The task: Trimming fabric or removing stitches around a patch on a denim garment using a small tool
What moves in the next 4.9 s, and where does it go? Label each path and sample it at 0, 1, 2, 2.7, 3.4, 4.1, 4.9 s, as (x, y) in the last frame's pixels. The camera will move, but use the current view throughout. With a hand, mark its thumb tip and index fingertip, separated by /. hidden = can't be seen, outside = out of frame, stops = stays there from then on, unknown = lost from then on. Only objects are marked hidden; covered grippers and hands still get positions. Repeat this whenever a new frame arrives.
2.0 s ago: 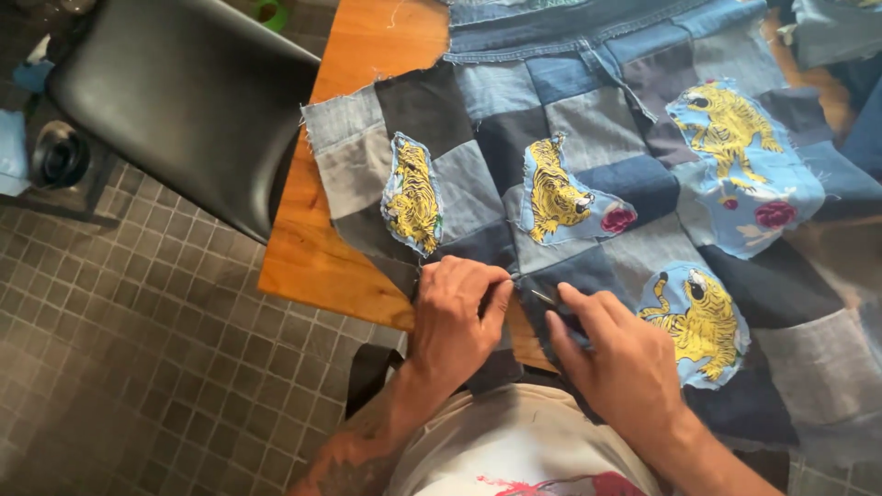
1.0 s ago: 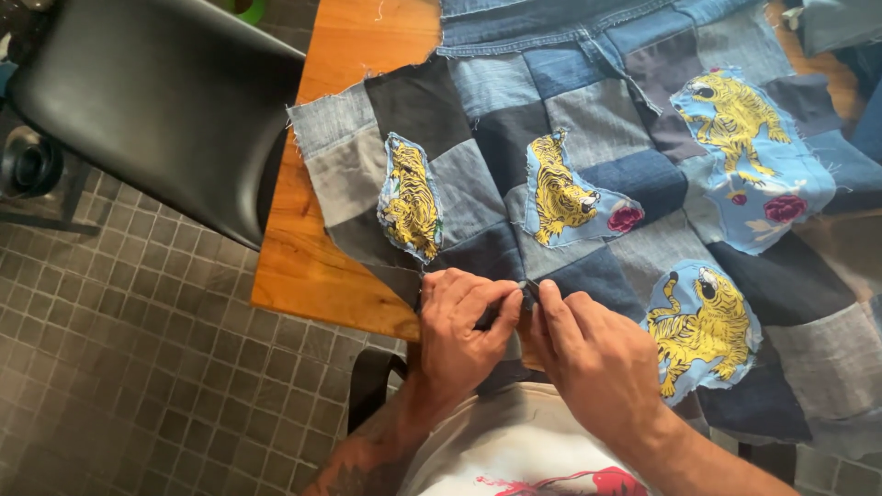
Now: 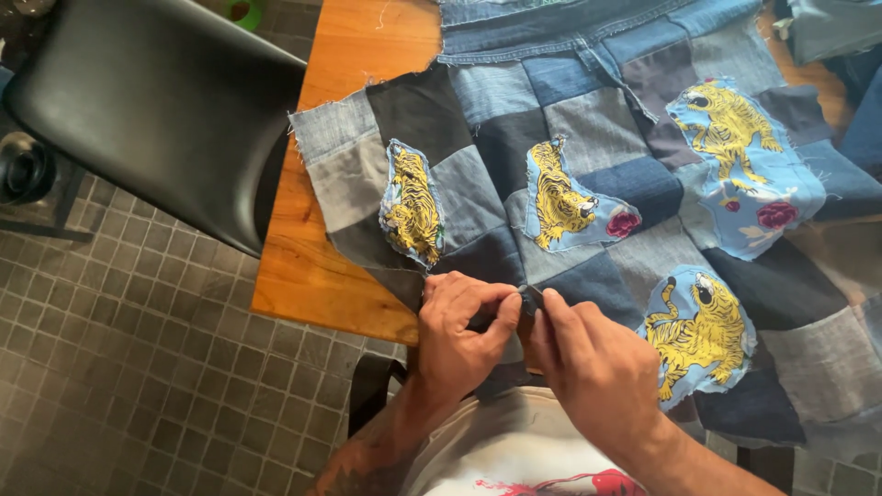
small dark thread snips: (539, 303) (549, 316) (550, 327) (545, 327) stops
right hand: (537, 315)/(550, 291) (542, 324)/(555, 298) (552, 309)/(525, 336) stops

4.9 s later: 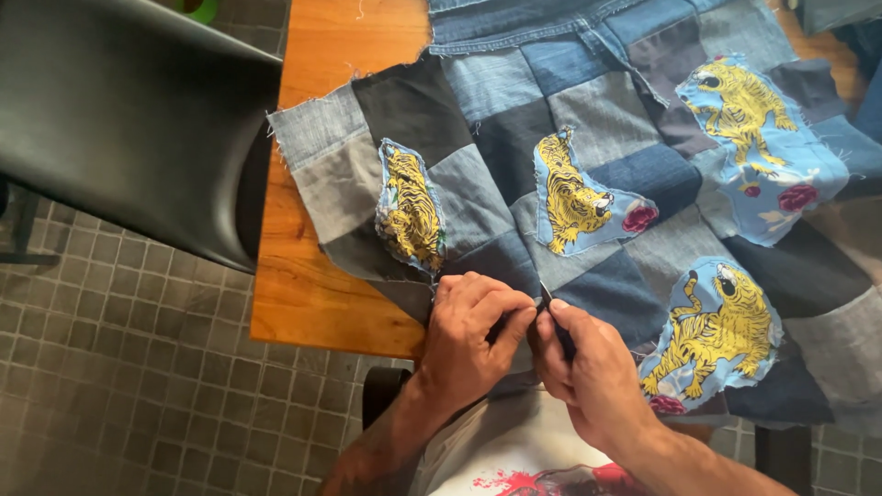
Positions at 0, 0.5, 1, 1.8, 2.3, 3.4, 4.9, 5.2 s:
left hand: (531, 308)/(528, 309) (532, 309)/(528, 309) (532, 310)/(528, 310) (532, 309)/(527, 309) (531, 310)/(526, 311) (528, 309)/(525, 311) (524, 289)/(518, 288) (524, 292)/(517, 294)
right hand: (554, 307)/(545, 344) (549, 313)/(560, 353) (551, 309)/(556, 352) (554, 304)/(544, 340) (550, 300)/(556, 345) (549, 298)/(562, 348) (550, 321)/(552, 349) (546, 305)/(541, 346)

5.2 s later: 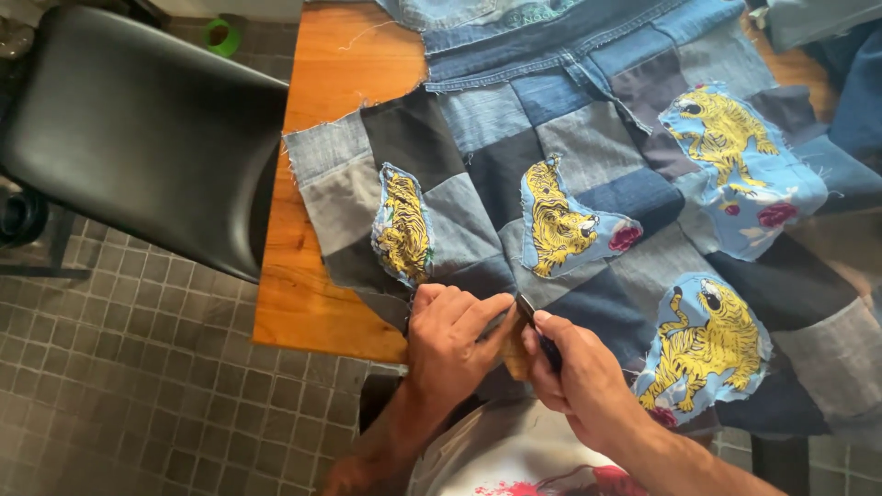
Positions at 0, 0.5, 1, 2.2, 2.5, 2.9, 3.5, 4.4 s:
small dark thread snips: (542, 336) (539, 333) (539, 333) (538, 334) (537, 332) (537, 333) (541, 332) (531, 303)
right hand: (539, 315)/(535, 355) (536, 309)/(523, 345) (534, 310)/(530, 351) (534, 312)/(526, 348) (533, 308)/(525, 347) (532, 312)/(524, 346) (536, 310)/(528, 349) (526, 313)/(538, 285)

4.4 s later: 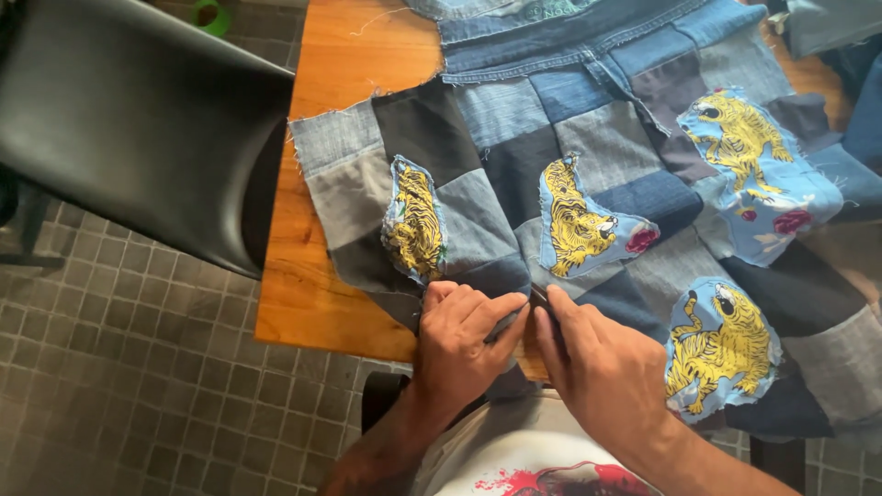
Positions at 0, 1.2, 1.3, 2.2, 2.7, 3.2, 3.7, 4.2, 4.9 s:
small dark thread snips: (544, 304) (543, 299) (541, 301) (555, 297) (552, 333) (551, 320) stops
left hand: (528, 304)/(521, 304) (530, 306)/(524, 307) (531, 306)/(524, 307) (525, 303)/(517, 304) (519, 294)/(513, 285) (527, 296)/(522, 289) stops
right hand: (539, 315)/(552, 286) (538, 310)/(551, 287) (538, 310)/(550, 287) (548, 308)/(562, 285) (541, 305)/(541, 345) (549, 294)/(530, 327) (544, 288)/(534, 328) (541, 291)/(541, 335) (545, 292)/(535, 324)

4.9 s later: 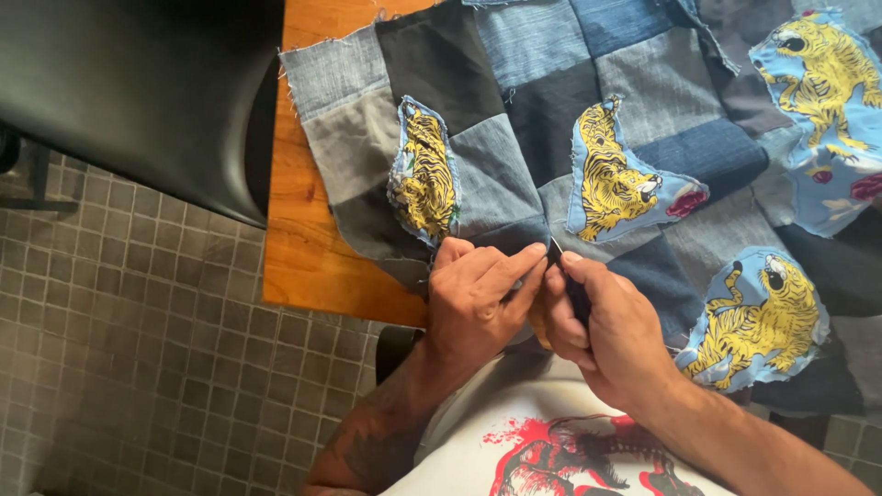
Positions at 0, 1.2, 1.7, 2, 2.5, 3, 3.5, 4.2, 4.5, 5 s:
small dark thread snips: (572, 285) (568, 282) (566, 280) (567, 279) (565, 278) (564, 276) (565, 275) (561, 273) (561, 271) (606, 257)
left hand: (546, 260)/(544, 253) (541, 261)/(540, 253) (540, 260)/(537, 251) (538, 259)/(535, 250) (534, 257)/(531, 248) (533, 255)/(529, 249) (534, 258)/(531, 251) (534, 257)/(530, 251) (534, 258)/(529, 251) (523, 250)/(522, 248)
right hand: (567, 258)/(554, 293) (564, 253)/(547, 289) (562, 252)/(547, 288) (561, 253)/(549, 289) (559, 251)/(548, 287) (558, 249)/(546, 285) (561, 249)/(545, 285) (556, 245)/(543, 282) (555, 242)/(543, 280) (599, 252)/(587, 251)

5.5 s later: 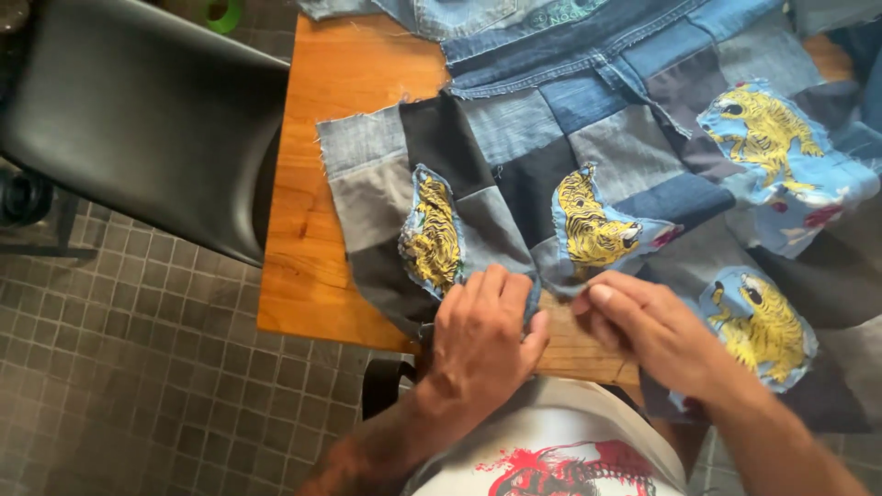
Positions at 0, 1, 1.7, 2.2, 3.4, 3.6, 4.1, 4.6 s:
small dark thread snips: (590, 306) (568, 333) (562, 327) (554, 322) (555, 323) (553, 322) (621, 272) (631, 262)
left hand: (539, 314)/(523, 298) (526, 293)/(521, 290) (528, 293)/(524, 289) (530, 293)/(526, 289) (529, 294)/(525, 288) (529, 296)/(527, 289) (523, 291)/(523, 287) (554, 276)/(527, 259)
right hand: (597, 286)/(577, 314) (554, 298)/(557, 340) (553, 299)/(556, 349) (544, 292)/(552, 345) (544, 293)/(545, 337) (542, 292)/(546, 336) (626, 253)/(617, 281) (639, 260)/(616, 282)

